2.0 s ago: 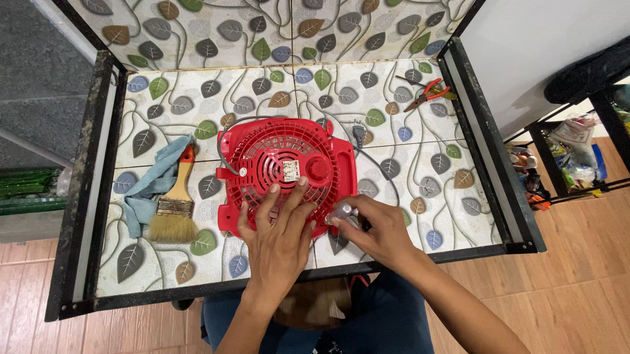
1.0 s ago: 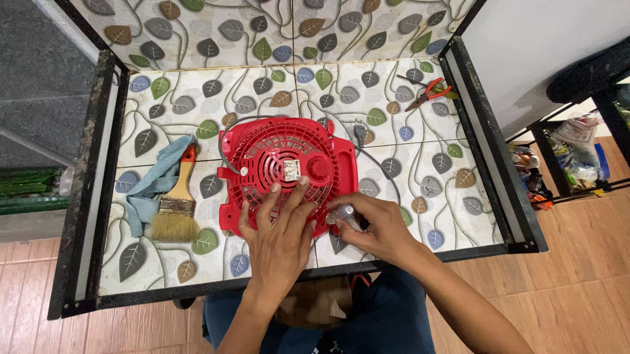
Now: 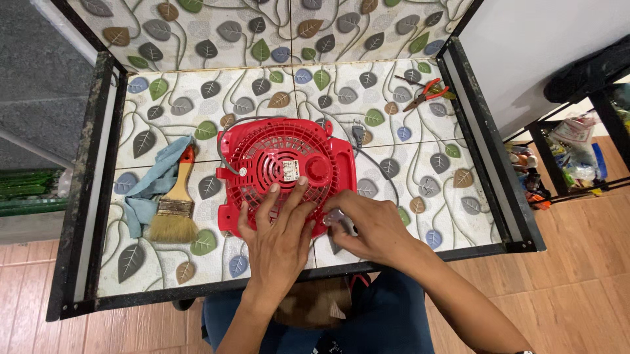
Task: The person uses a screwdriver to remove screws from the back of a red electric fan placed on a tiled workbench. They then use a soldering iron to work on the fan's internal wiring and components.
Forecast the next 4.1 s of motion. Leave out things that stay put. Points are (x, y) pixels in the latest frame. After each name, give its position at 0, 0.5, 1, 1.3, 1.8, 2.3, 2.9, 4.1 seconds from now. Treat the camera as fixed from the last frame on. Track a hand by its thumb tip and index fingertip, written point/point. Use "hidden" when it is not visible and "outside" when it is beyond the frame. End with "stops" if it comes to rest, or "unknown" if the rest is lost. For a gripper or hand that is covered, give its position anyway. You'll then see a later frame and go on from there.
clear and yellow screwdriver: (335, 216) (340, 213) (367, 199) (442, 181) (467, 185) (480, 190) (473, 189) (376, 192)
left hand: (313, 224)/(311, 206) (312, 223)/(312, 205) (311, 224)/(312, 205) (313, 220)/(311, 200) (389, 224)/(390, 211) (423, 193)/(422, 187) (418, 192)/(419, 184) (282, 240)/(262, 228)
right hand: (333, 227)/(330, 208) (332, 220)/(336, 204) (373, 196)/(380, 184) (458, 170)/(466, 166) (487, 176)/(490, 176) (496, 182)/(497, 184) (486, 181)/(488, 183) (376, 177)/(397, 171)

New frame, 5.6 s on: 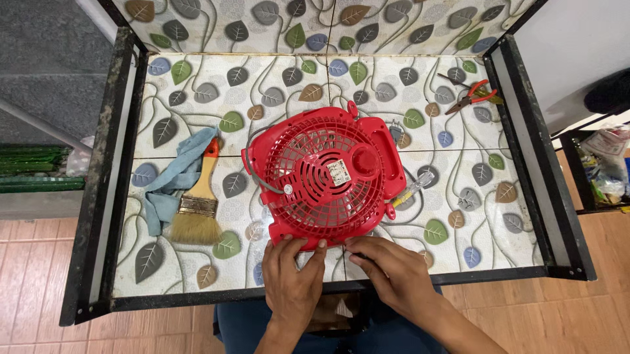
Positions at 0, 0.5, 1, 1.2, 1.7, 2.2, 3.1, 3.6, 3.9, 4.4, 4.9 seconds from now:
left hand: (321, 258)/(323, 244) (321, 256)/(323, 242) (321, 256)/(323, 244) (321, 255)/(323, 244) (320, 258)/(325, 242) (322, 258)/(324, 243) (321, 260)/(322, 249) (334, 265)/(329, 246) (330, 255)/(330, 245) (337, 255)/(329, 236) (338, 253)/(326, 235)
right hand: (353, 260)/(352, 245) (340, 264)/(333, 241) (351, 255)/(336, 234) (355, 259)/(333, 238) (367, 260)/(339, 240) (366, 261)/(337, 239) (340, 261)/(330, 241) (335, 263)/(330, 241) (329, 264)/(344, 241) (333, 259)/(345, 250) (354, 262)/(337, 246)

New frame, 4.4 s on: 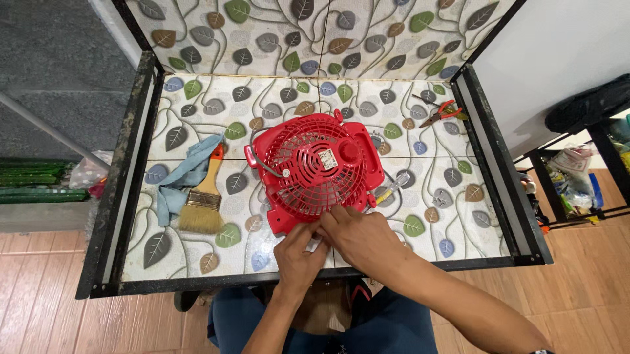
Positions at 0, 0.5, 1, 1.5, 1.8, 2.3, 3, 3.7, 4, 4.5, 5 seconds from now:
left hand: (326, 237)/(320, 220) (327, 234)/(317, 217) (331, 228)/(322, 217) (330, 228)/(323, 214) (328, 232)/(328, 213) (328, 231)/(326, 212) (324, 230)/(326, 212) (308, 222)/(280, 203) (314, 228)/(272, 196) (312, 227)/(272, 195) (315, 227)/(267, 194)
right hand: (323, 233)/(333, 226) (340, 236)/(326, 222) (331, 226)/(344, 221) (330, 231)/(339, 216) (341, 233)/(329, 223) (342, 230)/(326, 219) (328, 230)/(334, 212) (333, 231)/(326, 218) (327, 234)/(324, 219) (320, 224)/(323, 211) (320, 228)/(327, 218)

